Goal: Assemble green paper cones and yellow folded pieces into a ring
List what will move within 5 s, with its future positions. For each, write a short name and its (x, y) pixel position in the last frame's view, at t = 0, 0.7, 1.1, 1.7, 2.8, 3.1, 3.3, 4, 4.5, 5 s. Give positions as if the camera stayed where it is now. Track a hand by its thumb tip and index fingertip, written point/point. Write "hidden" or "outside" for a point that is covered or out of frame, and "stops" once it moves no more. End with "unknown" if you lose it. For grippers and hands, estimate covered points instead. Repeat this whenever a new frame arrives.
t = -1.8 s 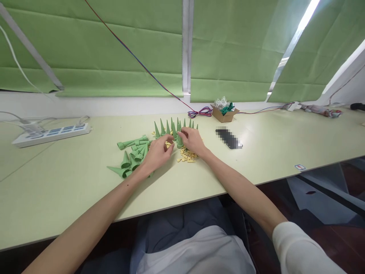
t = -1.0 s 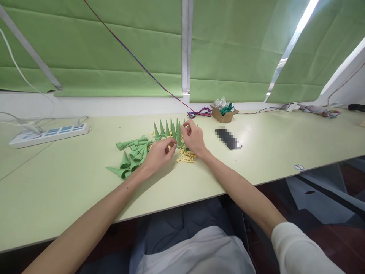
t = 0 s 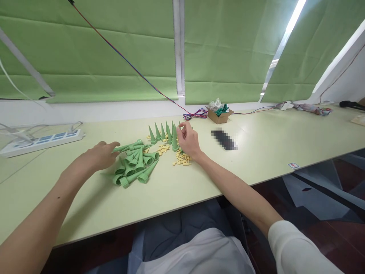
green paper cone: (120, 149) (119, 150) (122, 150) (130, 146) (154, 125) (172, 148) (170, 150) (167, 148) stops
left hand: (117, 152)/(118, 146) (122, 150)/(121, 149) (125, 150)/(126, 149) (130, 150)/(130, 147) (156, 133)/(152, 124) (175, 150)/(177, 147) (174, 151)/(175, 152) (168, 144)/(167, 146) (166, 142)/(163, 143) (170, 144)/(165, 142)
right hand: (178, 129)/(178, 129) (171, 137)/(171, 138) (161, 148)/(160, 150) (154, 171)/(156, 173) (174, 146)/(171, 145) (177, 142)/(174, 142) (176, 144)/(174, 145) (176, 148)/(175, 150) (176, 162)/(177, 160) (179, 158)/(183, 160)

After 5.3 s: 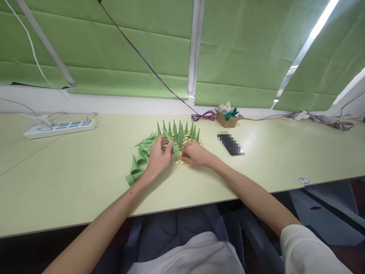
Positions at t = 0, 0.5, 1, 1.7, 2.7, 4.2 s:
small yellow folded paper piece: hidden hidden (180, 157) (180, 152) (177, 146) (177, 146)
right hand: (182, 158)/(186, 160) (181, 156)/(184, 157) (178, 158)/(183, 158) (183, 153)/(183, 155) (181, 145)/(181, 148) (178, 145)/(181, 150)

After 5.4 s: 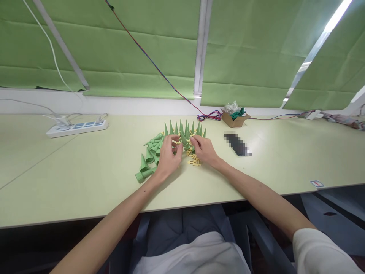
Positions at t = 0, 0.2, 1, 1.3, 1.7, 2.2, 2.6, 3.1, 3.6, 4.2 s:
left hand: (183, 143)/(180, 140) (182, 139)/(182, 148) (193, 149)/(185, 152) (192, 148)/(182, 149) (186, 140)/(185, 149) (187, 141)/(186, 149) (189, 145)/(184, 152) (186, 143)/(182, 144) (185, 138)/(186, 154) (190, 147)/(183, 150)

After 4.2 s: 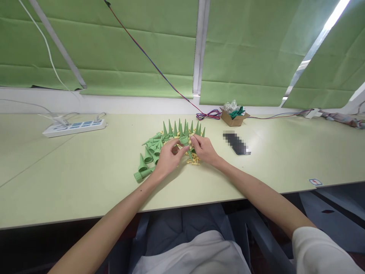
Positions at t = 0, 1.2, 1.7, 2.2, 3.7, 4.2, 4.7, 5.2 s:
left hand: (189, 146)/(183, 149) (184, 137)/(185, 153) (182, 137)/(182, 153) (186, 141)/(182, 149) (178, 135)/(181, 158) (183, 139)/(184, 157) (190, 146)/(184, 154) (189, 146)/(182, 151)
right hand: (190, 136)/(196, 146) (189, 140)/(190, 147) (189, 140)/(192, 147) (189, 139)/(195, 148) (188, 141)/(188, 147) (188, 141)/(190, 147) (190, 139)/(195, 146) (190, 138)/(196, 146)

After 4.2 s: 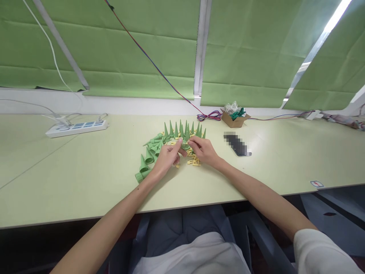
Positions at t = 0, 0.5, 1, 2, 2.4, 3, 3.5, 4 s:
left hand: (184, 139)/(185, 158) (191, 147)/(185, 155) (190, 147)/(183, 152) (190, 147)/(184, 147) (189, 147)/(185, 146) (190, 145)/(182, 147) (182, 135)/(183, 151) (188, 142)/(183, 151)

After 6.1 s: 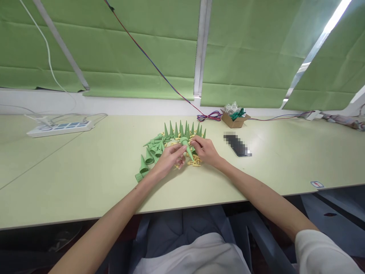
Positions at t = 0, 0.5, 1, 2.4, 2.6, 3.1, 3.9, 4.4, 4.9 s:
green paper cone: (187, 148) (186, 144) (185, 139) (185, 141) (185, 141) (184, 143) (185, 147) (185, 148) (186, 153)
left hand: (189, 146)/(187, 153) (190, 149)/(184, 151) (183, 138)/(186, 152) (187, 148)/(185, 152) (188, 146)/(185, 145) (183, 137)/(183, 155) (190, 148)/(183, 155) (188, 144)/(186, 149) (189, 144)/(188, 140)

